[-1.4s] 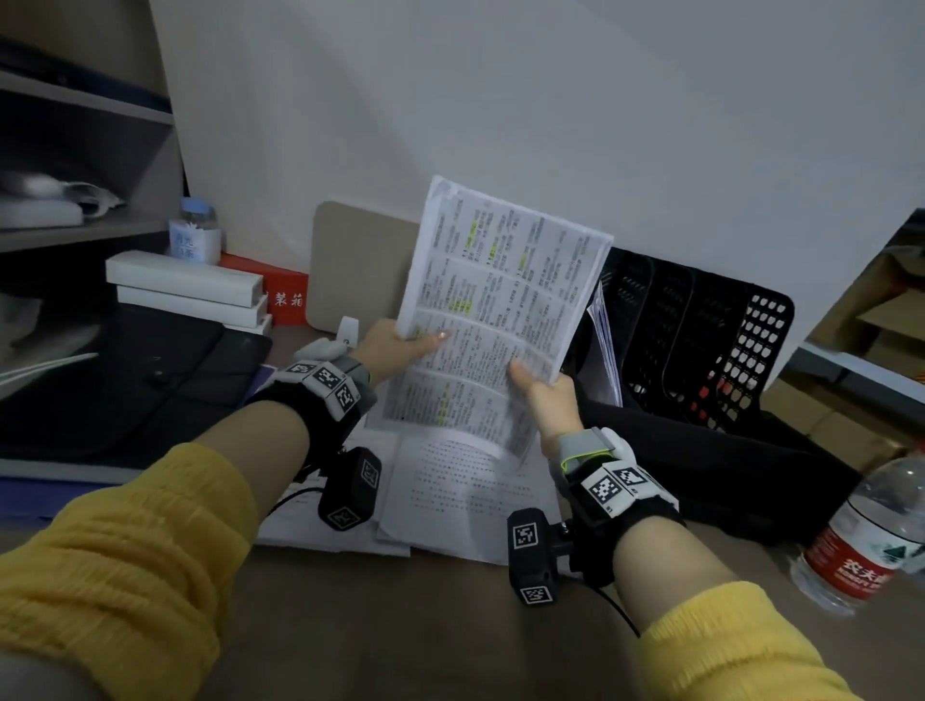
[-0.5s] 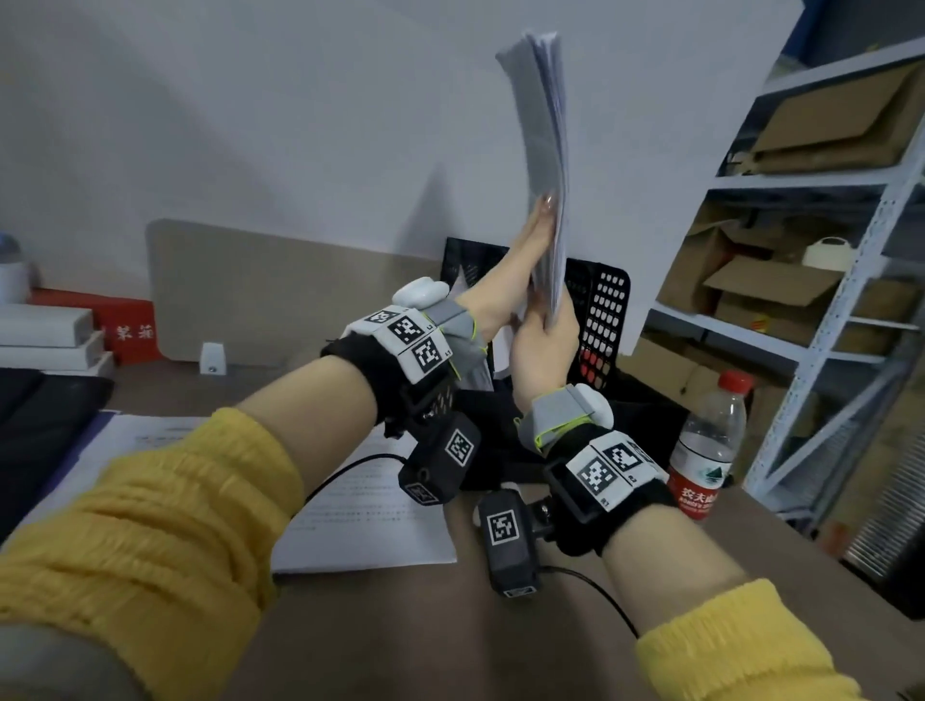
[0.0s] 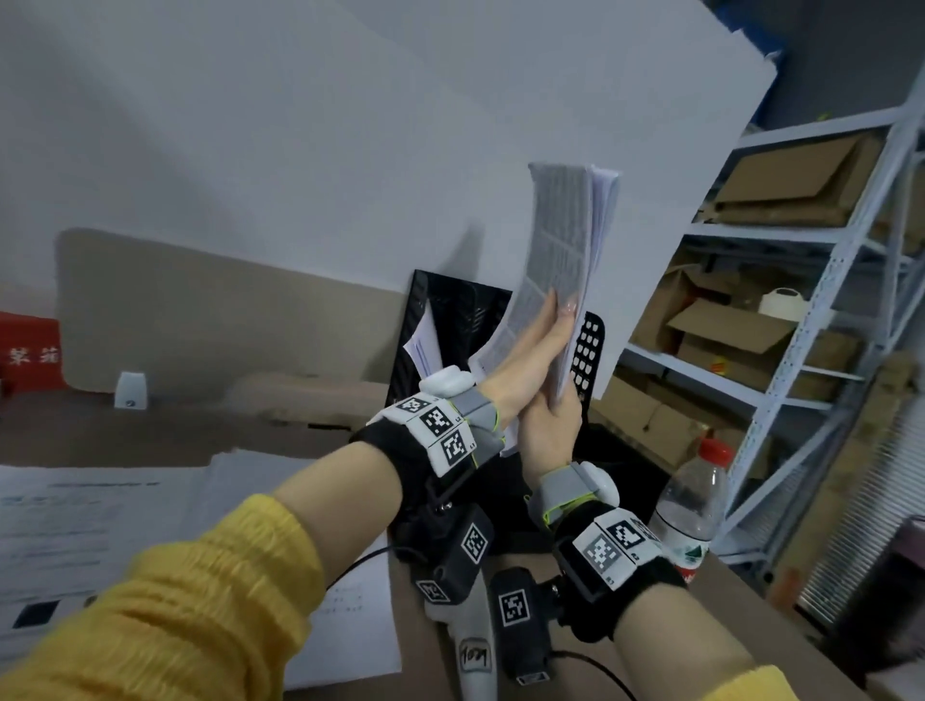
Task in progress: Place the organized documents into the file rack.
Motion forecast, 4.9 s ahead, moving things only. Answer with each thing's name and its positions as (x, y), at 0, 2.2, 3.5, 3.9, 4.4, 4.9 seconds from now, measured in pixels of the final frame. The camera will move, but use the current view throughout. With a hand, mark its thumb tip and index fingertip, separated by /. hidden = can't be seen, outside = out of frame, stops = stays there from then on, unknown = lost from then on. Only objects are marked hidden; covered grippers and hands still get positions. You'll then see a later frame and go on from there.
paper stack with yellow highlights: (556, 275) (473, 382) stops
paper stack with plain text: (330, 593) (272, 557) (243, 357) (215, 405) (231, 401) (336, 333)
left hand: (571, 308)/(558, 292) (218, 488)/(200, 492) (175, 337)/(183, 351) (144, 293)/(152, 304) (173, 425)/(180, 408) (279, 328)/(263, 322)
right hand: (536, 382)/(536, 349) (333, 502)/(347, 482) (281, 370)/(293, 354) (280, 363)/(295, 352) (258, 442)/(267, 424) (358, 403)/(357, 394)

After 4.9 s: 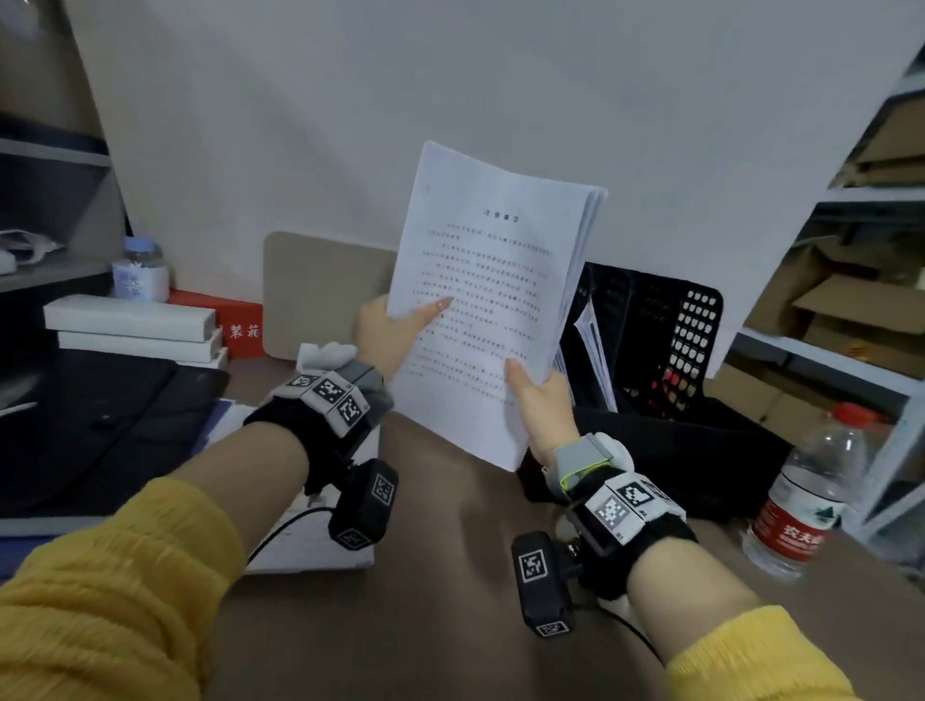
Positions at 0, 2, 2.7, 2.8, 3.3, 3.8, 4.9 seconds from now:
paper stack with plain text: (488, 304) (646, 327) (644, 359) stops
paper stack with small pictures: (301, 523) (301, 523) (301, 523) (301, 523) (301, 523) (237, 475) (310, 347)
left hand: (450, 298)/(431, 296) (708, 337)/(657, 316) (481, 335)/(465, 329) (421, 365)/(405, 359) (287, 418)/(251, 406) (274, 416)/(237, 403) (341, 342)/(331, 329)
right hand: (506, 361)/(502, 356) (653, 358)/(647, 351) (496, 362)/(483, 344) (446, 389)/(439, 385) (365, 438)/(381, 440) (337, 449)/(360, 451) (404, 352)/(400, 349)

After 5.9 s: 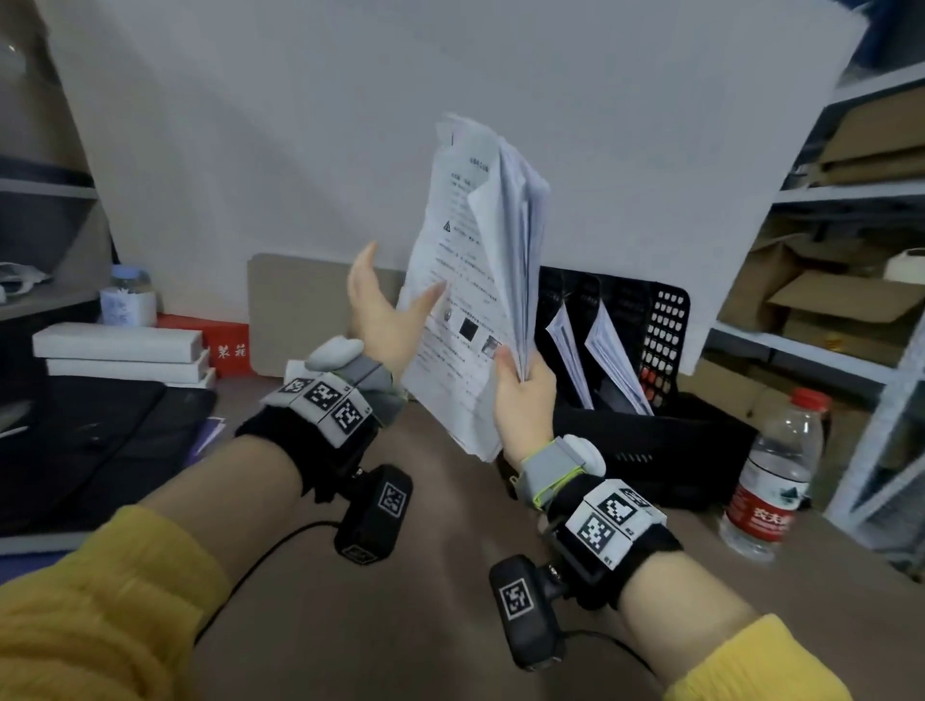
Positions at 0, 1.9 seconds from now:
paper stack with small pictures: (474, 289) (666, 330)
left hand: (443, 280)/(374, 244) (688, 327)/(671, 332)
right hand: (502, 344)/(494, 332) (642, 390)/(657, 368)

